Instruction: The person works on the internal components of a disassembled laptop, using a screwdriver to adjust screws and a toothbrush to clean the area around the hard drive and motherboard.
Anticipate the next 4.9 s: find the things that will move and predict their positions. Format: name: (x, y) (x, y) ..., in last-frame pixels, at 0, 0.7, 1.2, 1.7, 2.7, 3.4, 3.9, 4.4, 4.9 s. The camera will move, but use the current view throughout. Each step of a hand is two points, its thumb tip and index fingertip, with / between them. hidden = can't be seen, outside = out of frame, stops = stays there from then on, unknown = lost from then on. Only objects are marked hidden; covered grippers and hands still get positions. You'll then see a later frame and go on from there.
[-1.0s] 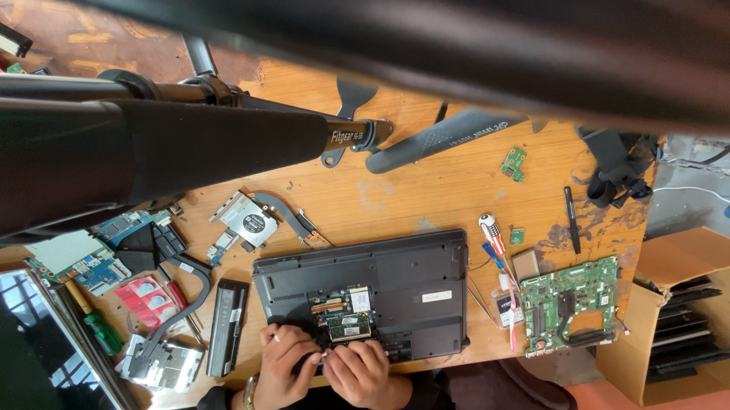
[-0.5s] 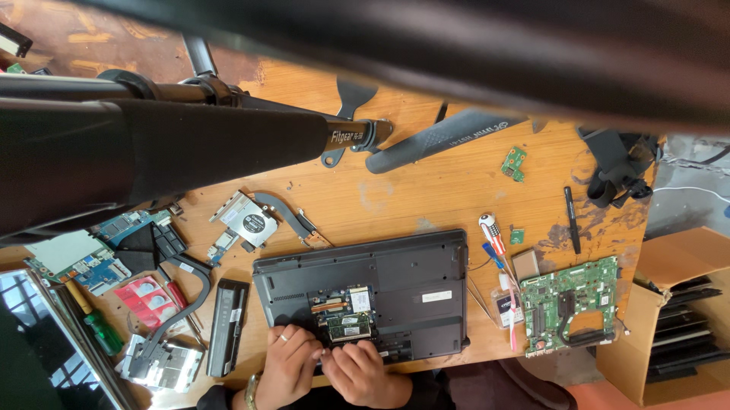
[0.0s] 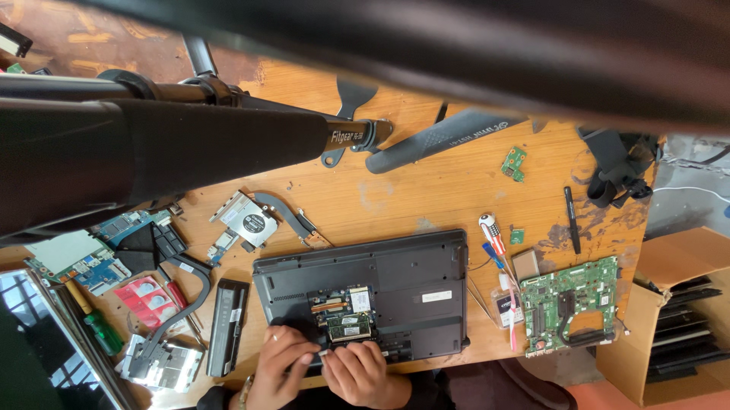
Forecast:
small silver coin-cell battery: (323, 352) (322, 326) (322, 325) (321, 326) (324, 328) (324, 330) (324, 341) stops
left hand: (308, 355)/(312, 348) (281, 352)/(286, 348) (285, 352)/(289, 347) (290, 353)/(291, 350) (294, 360)/(295, 356) (285, 354)/(287, 350) (318, 349)/(316, 335) stops
right hand: (325, 356)/(330, 350) (332, 348)/(324, 326) (330, 343)/(322, 326) (330, 344)/(322, 327) (323, 347)/(324, 331) (327, 350)/(325, 337) (327, 345)/(334, 342) (328, 340)/(333, 335) (332, 359)/(326, 346)

